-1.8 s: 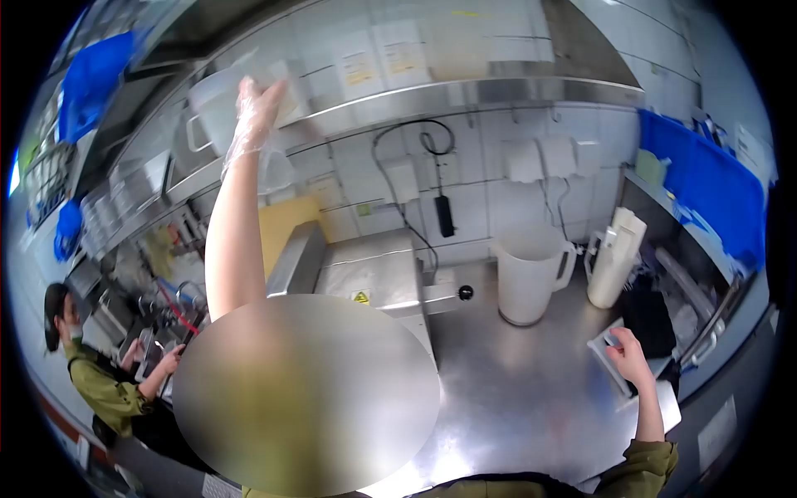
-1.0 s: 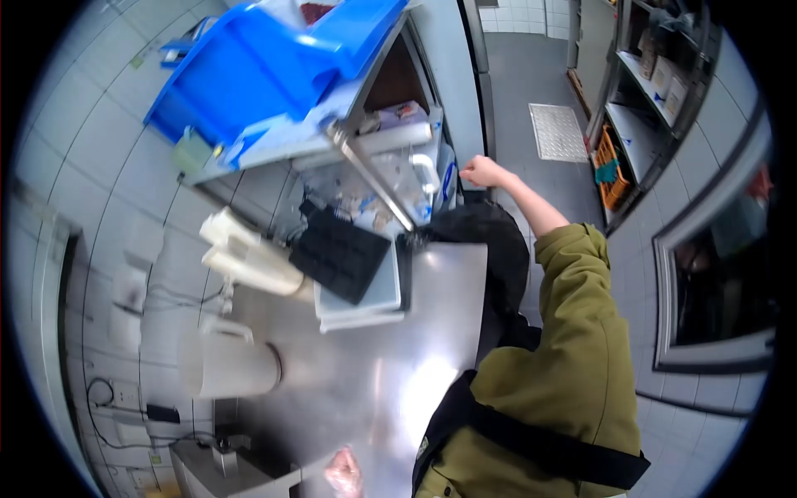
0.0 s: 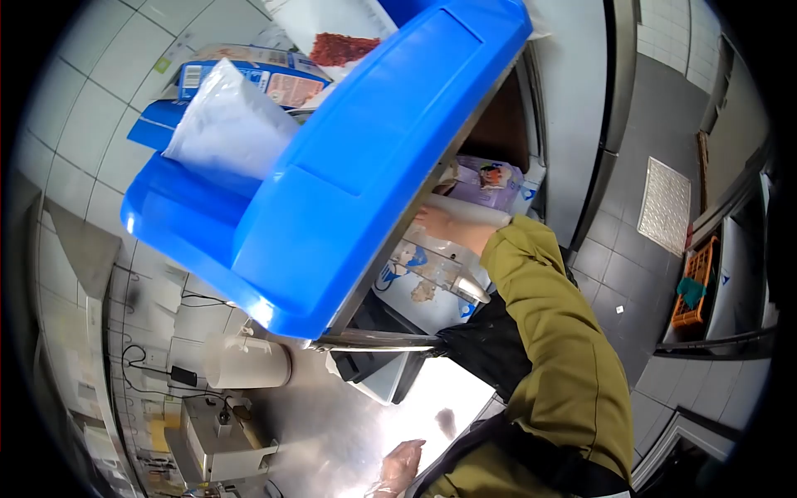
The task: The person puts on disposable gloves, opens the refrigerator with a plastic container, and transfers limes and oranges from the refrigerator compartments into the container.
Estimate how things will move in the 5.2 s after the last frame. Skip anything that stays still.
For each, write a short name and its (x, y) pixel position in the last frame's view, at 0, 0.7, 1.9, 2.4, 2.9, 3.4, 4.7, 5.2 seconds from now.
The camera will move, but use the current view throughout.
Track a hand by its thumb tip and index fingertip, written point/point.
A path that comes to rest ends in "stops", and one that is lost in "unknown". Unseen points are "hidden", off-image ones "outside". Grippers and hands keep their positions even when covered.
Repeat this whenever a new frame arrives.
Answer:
left hand: (418, 448)/(421, 441) (449, 403)/(453, 391) outside outside outside outside outside outside
right hand: (426, 229)/(416, 218) (461, 149)/(461, 149) outside outside outside outside outside (368, 486)/(370, 487)

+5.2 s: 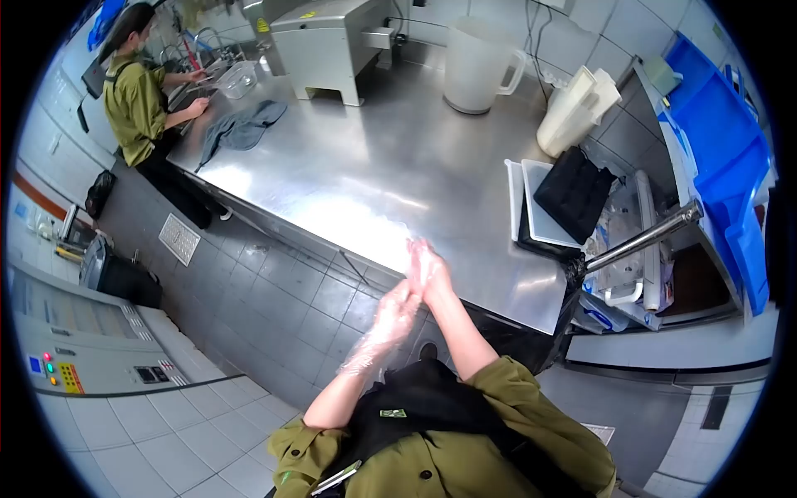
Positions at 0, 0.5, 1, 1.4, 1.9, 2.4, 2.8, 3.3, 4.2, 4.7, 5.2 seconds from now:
clear disposable plastic glove: (411, 255) (441, 179) (346, 209) (242, 236) hidden hidden hidden hidden hidden hidden hidden
left hand: (417, 296)/(418, 294) (451, 244)/(450, 243) (362, 248)/(366, 247) (243, 269)/(249, 264) (218, 216)/(221, 210) (174, 176)/(178, 182) (148, 182)/(149, 183) (145, 182)/(143, 179) (138, 135)/(135, 130) (135, 128)/(136, 129) (139, 104)/(144, 104)
right hand: (423, 240)/(409, 240) (458, 181)/(431, 182) (368, 198)/(348, 205) (240, 208)/(253, 216) (217, 166)/(200, 187) (204, 142)/(183, 157) (174, 146)/(162, 157) (161, 150)/(147, 152) (136, 143)/(137, 129) (141, 136)/(143, 123) (133, 133)/(127, 123)

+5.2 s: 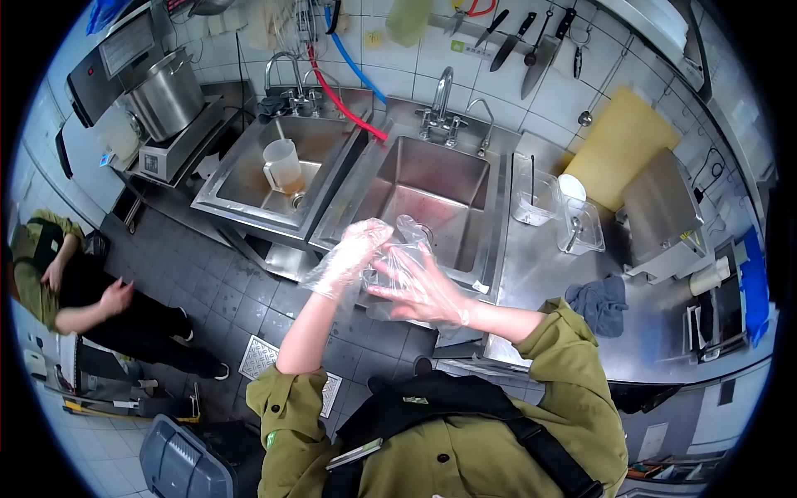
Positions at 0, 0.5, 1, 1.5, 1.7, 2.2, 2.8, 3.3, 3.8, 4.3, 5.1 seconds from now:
left hand: (386, 226)/(385, 220) (397, 219)/(396, 218) (469, 281)/(465, 270) (481, 265)/(482, 263) (470, 228)/(458, 214) (461, 188)/(457, 188) (497, 284)/(497, 272) (494, 271)/(486, 255) (488, 271)/(488, 265) (497, 285)/(497, 281) (499, 282)/(501, 246)
right hand: (397, 319)/(368, 289) (425, 322)/(395, 289) (428, 273)/(406, 247) (437, 246)/(431, 212) (444, 258)/(432, 228) (451, 283)/(434, 251) (442, 265)/(438, 224) (462, 208)/(452, 197) (479, 214)/(451, 211) (520, 210)/(489, 191) (465, 235)/(474, 202)

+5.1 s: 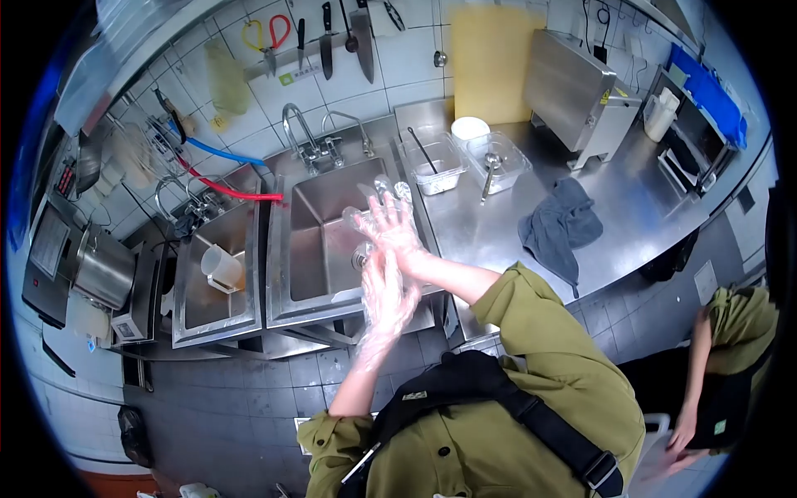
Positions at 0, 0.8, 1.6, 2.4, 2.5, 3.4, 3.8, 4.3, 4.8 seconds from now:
left hand: (414, 280)/(391, 249) (402, 241)/(398, 225) (392, 247)/(390, 236) (395, 291)/(387, 280) (392, 278)/(365, 263) (379, 283)/(380, 277) (352, 297)/(341, 286) (361, 300)/(362, 291) (374, 305)/(376, 299)
right hand: (370, 251)/(357, 218) (384, 226)/(386, 186) (387, 190)/(371, 199) (326, 237)/(329, 199) (333, 242)/(333, 206) (345, 289)/(332, 265) (333, 228)/(316, 238) (332, 228)/(319, 242) (338, 227)/(325, 241)

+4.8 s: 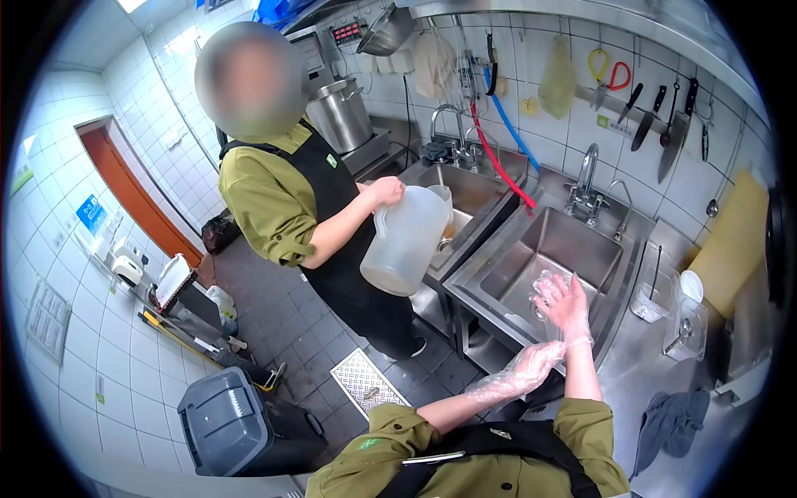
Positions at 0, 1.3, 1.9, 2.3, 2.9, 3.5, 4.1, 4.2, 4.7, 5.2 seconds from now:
left hand: (557, 355)/(561, 353) (577, 317)/(588, 309) (566, 323)/(574, 317) (517, 323)/(525, 316) (307, 430)/(311, 431) (353, 385)/(355, 385) (364, 371)/(368, 372) (365, 376)/(367, 377) (430, 358)/(433, 356) (432, 358)/(433, 359)
right hand: (575, 276)/(554, 275) (597, 263)/(561, 249) (582, 270)/(549, 265) (511, 271)/(499, 265) (387, 239)/(383, 217) (460, 205)/(461, 185) (496, 192)/(488, 193) (529, 171)/(521, 171) (239, 277)/(204, 236) (414, 312)/(391, 293)

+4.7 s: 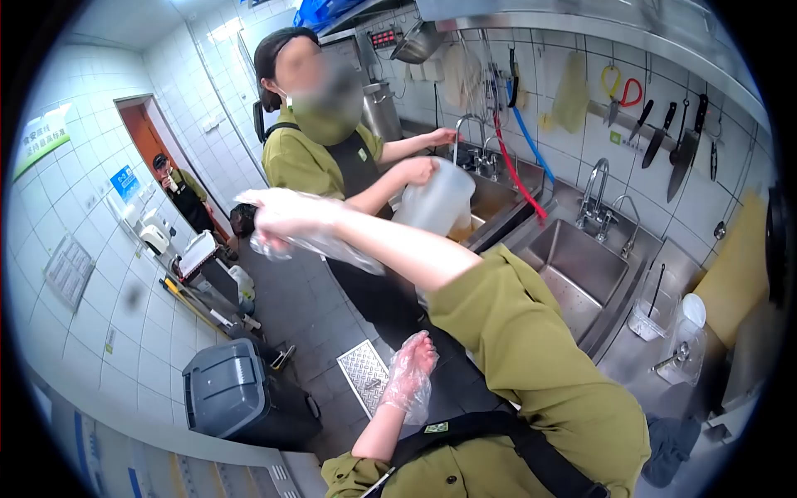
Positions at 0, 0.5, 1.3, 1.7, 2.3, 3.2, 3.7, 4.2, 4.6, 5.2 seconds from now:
left hand: (420, 337)/(423, 335) (423, 339)/(424, 340) (591, 257)/(588, 262) (565, 36)/(565, 26) (594, 20)/(594, 12) (588, 18)/(596, 12) (602, 30)/(597, 7) (631, 415)/(639, 424) (597, 473)/(608, 478) unknown
right hand: (263, 229)/(240, 198) (401, 280)/(387, 265) (666, 139)/(663, 125) outside outside unknown

